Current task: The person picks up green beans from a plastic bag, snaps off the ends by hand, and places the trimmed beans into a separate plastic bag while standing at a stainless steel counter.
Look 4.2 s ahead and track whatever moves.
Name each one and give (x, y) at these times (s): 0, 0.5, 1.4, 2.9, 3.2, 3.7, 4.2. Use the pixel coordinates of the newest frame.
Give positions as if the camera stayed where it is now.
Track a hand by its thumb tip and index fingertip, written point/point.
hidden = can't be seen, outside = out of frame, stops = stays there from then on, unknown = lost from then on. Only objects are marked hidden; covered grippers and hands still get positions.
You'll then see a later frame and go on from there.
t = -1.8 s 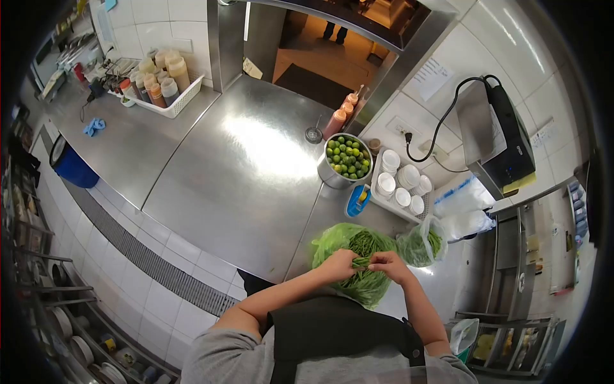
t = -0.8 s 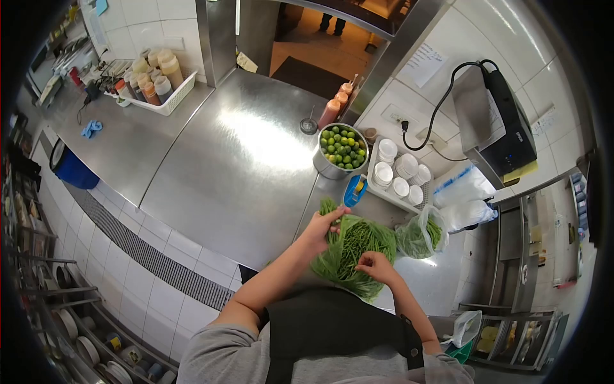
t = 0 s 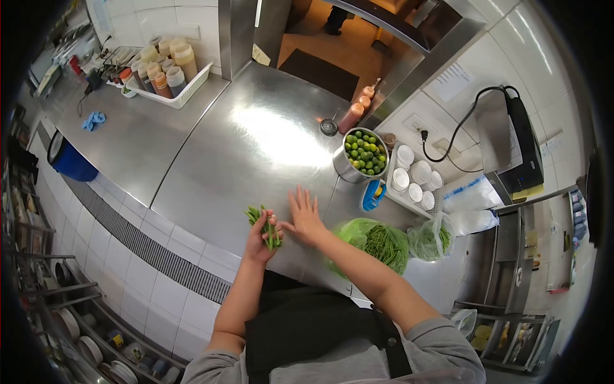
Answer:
thick bunch of green beans: (265, 227) (255, 204) (323, 201) (304, 205) (326, 213) (334, 221) (330, 232)
left hand: (260, 212)/(269, 212) (256, 184)/(264, 187) (344, 200)/(339, 202) (319, 196)/(319, 197) (342, 206)/(342, 206) (349, 212)/(350, 215) (348, 231)/(347, 235)
right hand: (283, 221)/(294, 187) (417, 29)/(356, 13) (345, 241)/(346, 244) (373, 264)/(372, 272) (364, 262)/(376, 273) (369, 259)/(375, 269) (359, 263)/(360, 259)

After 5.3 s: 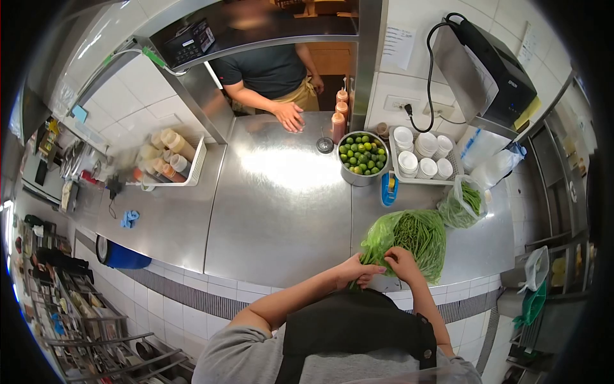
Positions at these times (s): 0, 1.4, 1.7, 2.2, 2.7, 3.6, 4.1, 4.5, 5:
thick bunch of green beans: (364, 265) (353, 251) (344, 249) (379, 253) (351, 245) (341, 251) (346, 254) (366, 257) (384, 263)
left hand: (384, 269)/(373, 269) (365, 234)/(357, 251) (353, 231)/(350, 246) (394, 250)/(405, 252) (359, 230)/(370, 231) (352, 238)/(360, 238) (358, 243)/(364, 244) (381, 242)/(372, 251) (389, 292)/(388, 282)
right hand: (387, 260)/(388, 257) (425, 185)/(428, 185) (473, 194)/(474, 192) (438, 232)/(438, 227) (580, 171)/(588, 164) (584, 156)/(584, 145) (585, 161)/(585, 149) (447, 265)/(439, 240) (374, 276)/(361, 260)

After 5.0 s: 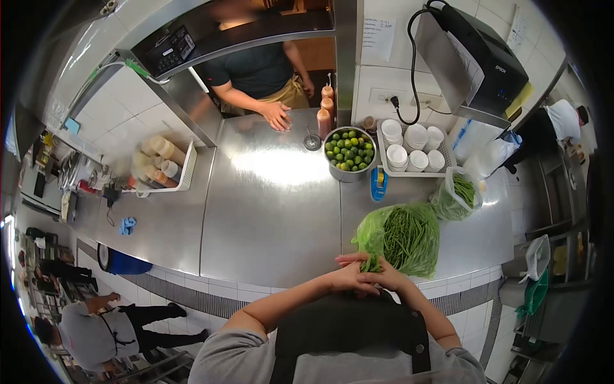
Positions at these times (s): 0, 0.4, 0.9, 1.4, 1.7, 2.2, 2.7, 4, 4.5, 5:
thick bunch of green beans: (370, 261) (376, 254) (377, 254) (520, 225) (528, 201) (463, 187) (461, 185) hidden hidden hidden
small bunch of green beans: hidden hidden hidden hidden hidden hidden hidden (414, 225) (380, 240) (374, 238)
left hand: (376, 291)/(376, 280) (379, 278)/(366, 280) (380, 273)/(372, 268) (355, 258)/(345, 262) (353, 250)/(343, 256) (349, 245)/(338, 252) (349, 233)/(337, 242) (365, 253)/(355, 258) (381, 248)/(382, 242) (369, 238)/(372, 234)
right hand: (359, 275)/(346, 259) (363, 254)/(362, 261) (375, 241)/(373, 252) (529, 208)/(522, 218) (523, 181)/(520, 188) (455, 187)/(466, 176) (460, 184)/(466, 177) (416, 226)/(416, 225) (387, 240)/(389, 236) (382, 246)/(382, 247)

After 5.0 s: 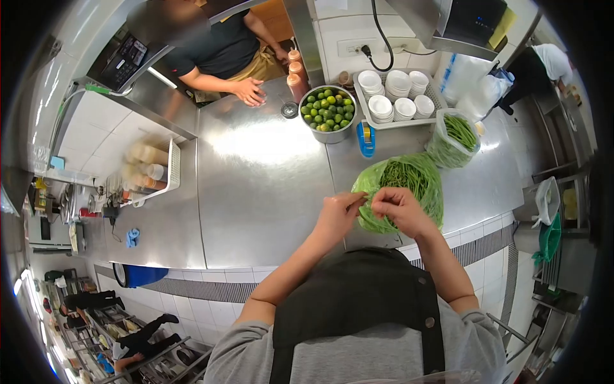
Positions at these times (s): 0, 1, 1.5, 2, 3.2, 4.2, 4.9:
small bunch of green beans: (366, 199) (348, 199) (340, 197) (335, 205) (361, 216) (352, 208) (358, 202)
single green bean: hidden hidden hidden hidden (402, 186) (387, 196) (392, 201)
left hand: (360, 200)/(363, 195) (347, 193)/(351, 189) (337, 190)/(339, 189) (341, 195)/(343, 192) (370, 217)/(374, 214) (361, 207)/(363, 210) (368, 199)/(369, 197)
right hand: (374, 207)/(374, 208) (357, 212)/(359, 214) (350, 212)/(350, 213) (347, 226)/(347, 229) (403, 192)/(403, 179) (385, 196)/(385, 191) (394, 190)/(392, 190)

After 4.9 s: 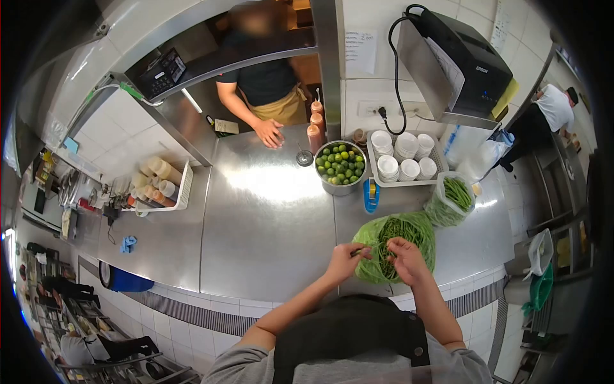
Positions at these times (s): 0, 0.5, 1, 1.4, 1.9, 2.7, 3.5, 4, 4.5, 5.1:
small bunch of green beans: (358, 252) (354, 243) (333, 240) (325, 254) (351, 269) (349, 266) (366, 226) (360, 249) (350, 243) (332, 232)
single green bean: (389, 253) (362, 253) (351, 247) hidden hidden hidden hidden hidden hidden hidden
single green bean: hidden hidden hidden hidden hidden (403, 249) (393, 236) (375, 246) (386, 242) (358, 243)
left hand: (367, 250)/(369, 249) (365, 239)/(366, 242) (344, 230)/(348, 231) (323, 235)/(328, 238) (357, 258)/(365, 255) (350, 253)/(355, 253) (382, 228)/(383, 226) (374, 252)/(370, 247) (367, 241)/(363, 242) (351, 228)/(348, 230)
right hand: (392, 244)/(390, 244) (362, 263)/(360, 263) (359, 261)/(359, 262) (369, 256)/(367, 251) (407, 250)/(409, 238) (403, 250)/(405, 244) (396, 237)/(396, 233) (381, 243)/(382, 244) (392, 243)/(392, 242) (356, 258)/(353, 259)

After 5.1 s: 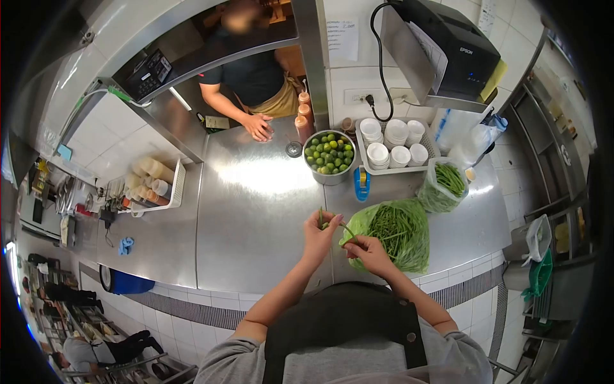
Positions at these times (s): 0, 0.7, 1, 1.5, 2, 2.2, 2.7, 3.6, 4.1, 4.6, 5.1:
small bunch of green beans: (321, 222) (326, 233) (341, 263) (350, 268) (372, 232) (393, 223) (394, 224) (371, 222) (378, 248) (384, 222) (370, 221)
single green bean: hidden hidden hidden hidden hidden hidden hidden hidden (398, 233) (407, 223) (384, 220)
left hand: (340, 217)/(337, 219) (331, 219)/(331, 223) (344, 246)/(349, 250) (359, 259)/(360, 270) (383, 231)/(387, 230) (404, 230)/(401, 223) (402, 221)/(404, 214) (373, 209)/(375, 212) (390, 235)/(387, 242) (397, 223)/(391, 222) (381, 205)/(382, 206)
right hand: (347, 247)/(345, 248) (370, 240)/(367, 241) (398, 244)/(396, 240) (398, 216)/(399, 215) (414, 212)/(413, 211) (411, 218)/(409, 216) (415, 221)/(414, 223) (419, 213)/(418, 209) (409, 230)/(410, 229) (418, 228)/(417, 224) (395, 229)/(396, 228)

